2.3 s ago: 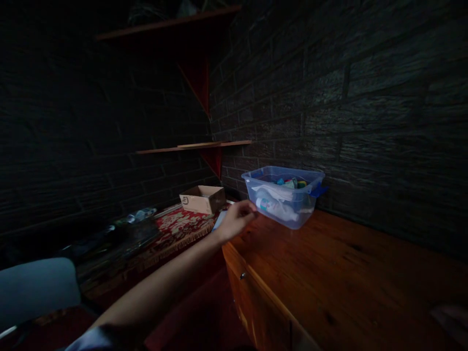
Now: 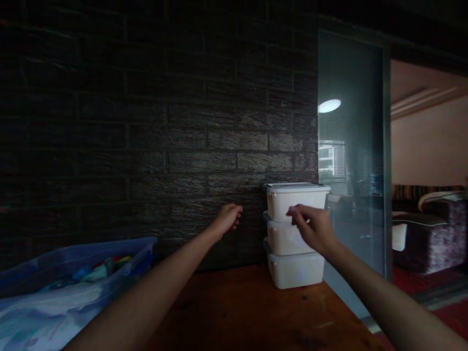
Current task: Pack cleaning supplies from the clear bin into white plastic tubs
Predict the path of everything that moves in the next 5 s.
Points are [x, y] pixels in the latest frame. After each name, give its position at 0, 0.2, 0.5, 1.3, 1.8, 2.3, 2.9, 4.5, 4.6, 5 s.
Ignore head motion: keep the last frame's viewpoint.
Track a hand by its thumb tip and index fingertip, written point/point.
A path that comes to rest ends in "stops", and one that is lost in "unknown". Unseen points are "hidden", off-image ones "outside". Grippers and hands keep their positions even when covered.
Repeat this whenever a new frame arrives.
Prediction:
white plastic tub: [294, 204] [294, 204] [298, 202] [203, 271] [207, 309] [212, 313] [210, 317] [208, 321] stops
grey-white tub lid with handle: [295, 187] [295, 187] [298, 184] [203, 237] [208, 272] [213, 271] [212, 274] [210, 277] stops
left hand: [243, 208]/[243, 212] [261, 191]/[260, 194] [281, 181]/[279, 184] [170, 236]/[167, 248] [171, 270]/[179, 258] [163, 292]/[177, 278] [163, 290]/[175, 281] [157, 296]/[173, 283] stops
right hand: [291, 210]/[290, 220] [332, 173]/[331, 179] [318, 178]/[318, 180] [243, 229]/[248, 238] [245, 257]/[242, 265] [256, 265]/[250, 265] [252, 267]/[245, 270] stops

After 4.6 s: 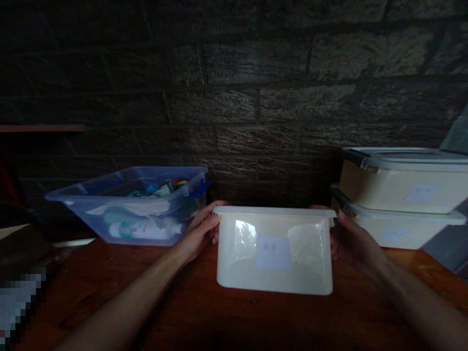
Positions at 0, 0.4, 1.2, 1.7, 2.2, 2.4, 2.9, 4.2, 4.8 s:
white plastic tub: [275, 253] [275, 253] [275, 262] [271, 269] [272, 273] [271, 273] [270, 268] [277, 254] [277, 254]
grey-white tub lid with handle: [275, 211] [275, 210] [275, 220] [271, 230] [272, 233] [271, 233] [268, 228] [326, 170] outside
left hand: [217, 217]/[229, 208] [218, 217]/[230, 208] [214, 208]/[229, 211] [230, 219]/[237, 213] [227, 221]/[231, 219] [222, 218]/[224, 228] [219, 220]/[226, 212] [226, 138]/[228, 159] [456, 300]/outside
right hand: [334, 212]/[310, 210] [333, 211]/[311, 210] [326, 210]/[311, 207] [316, 220]/[309, 212] [316, 221]/[310, 215] [319, 222]/[310, 214] [321, 226]/[301, 229] [442, 156]/[406, 161] outside

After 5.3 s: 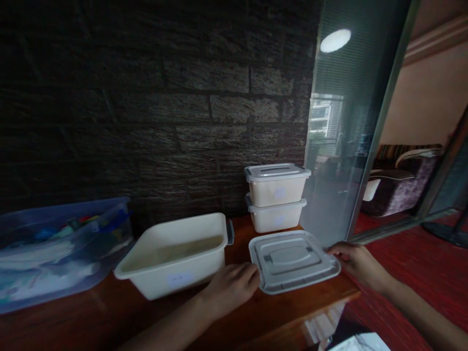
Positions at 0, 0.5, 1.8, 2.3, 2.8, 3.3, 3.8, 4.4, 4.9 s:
white plastic tub: [178, 257] [178, 257] [177, 271] [178, 272] [166, 274] stops
grey-white tub lid with handle: [293, 259] [291, 262] [247, 252] stops
green cleaning cloth: [67, 230] [67, 230] [67, 230] [67, 230] [67, 230] [63, 239] [51, 228] [77, 178] [164, 213]
left hand: [249, 279]/[256, 279] [247, 289]/[262, 279] [136, 258]/[156, 235] [136, 258]/[158, 236] [120, 244]/[137, 227] [69, 218]/[69, 215] [62, 194]/[63, 190] outside/[14, 139] [100, 166]/[121, 174]
right hand: [334, 259]/[327, 259] [335, 254]/[322, 253] [221, 233]/[226, 224] [222, 233]/[227, 224] unknown

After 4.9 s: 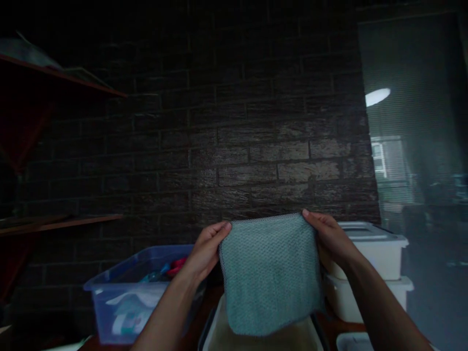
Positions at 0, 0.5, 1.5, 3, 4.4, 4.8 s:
green cleaning cloth: [271, 271] [271, 266] [269, 259] [269, 275] [273, 263] [272, 263]
left hand: [234, 226]/[239, 231] [226, 230]/[230, 235] [223, 227]/[226, 231] [227, 230]/[228, 239] [226, 229]/[226, 229] [226, 229]/[226, 229]
right hand: [304, 213]/[300, 227] [313, 218]/[311, 233] [309, 219]/[312, 235] [304, 221]/[306, 235] [309, 219]/[309, 228] [308, 218]/[309, 230]

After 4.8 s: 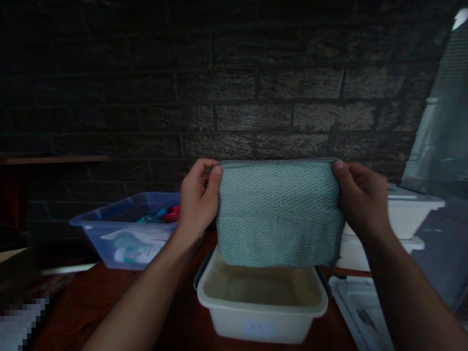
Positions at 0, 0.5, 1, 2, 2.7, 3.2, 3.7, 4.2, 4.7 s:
green cleaning cloth: [279, 213] [285, 214] [286, 213] [290, 208] [256, 246] [293, 245] [281, 208] [279, 209] [277, 212]
left hand: [222, 170]/[222, 171] [223, 173]/[223, 181] [221, 172]/[223, 179] [225, 171]/[227, 177] [270, 214]/[268, 192] [270, 222]/[270, 221] [230, 174]/[240, 179] [223, 170]/[230, 179] [215, 163]/[223, 172]
right hand: [336, 163]/[331, 180] [341, 165]/[340, 171] [339, 166]/[338, 172] [338, 166]/[333, 176] [269, 220]/[262, 190] [319, 172]/[314, 180] [331, 170]/[333, 181] [333, 169]/[330, 172] [337, 165]/[336, 168]

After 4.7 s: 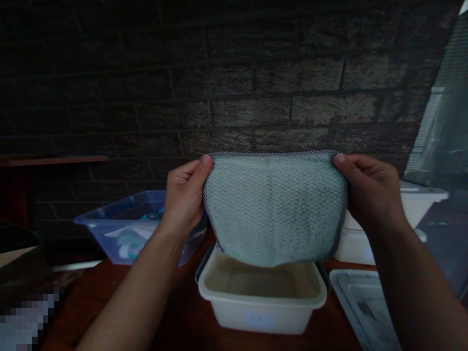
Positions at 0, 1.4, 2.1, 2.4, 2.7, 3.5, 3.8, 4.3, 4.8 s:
green cleaning cloth: [273, 207] [282, 213] [273, 205] [273, 208] [278, 217] [293, 238] [258, 232] [259, 211] [262, 208]
left hand: [211, 159]/[219, 168] [218, 161]/[229, 172] [222, 165]/[225, 165] [221, 164]/[225, 165] [228, 169]/[232, 177] unknown
right hand: [334, 159]/[334, 162] [333, 162]/[334, 161] [333, 158]/[329, 169] [340, 155]/[336, 173] [333, 157]/[326, 176] [288, 188]/[282, 190] [287, 217]/[274, 201] [301, 176]/[281, 190] [300, 182]/[298, 173]

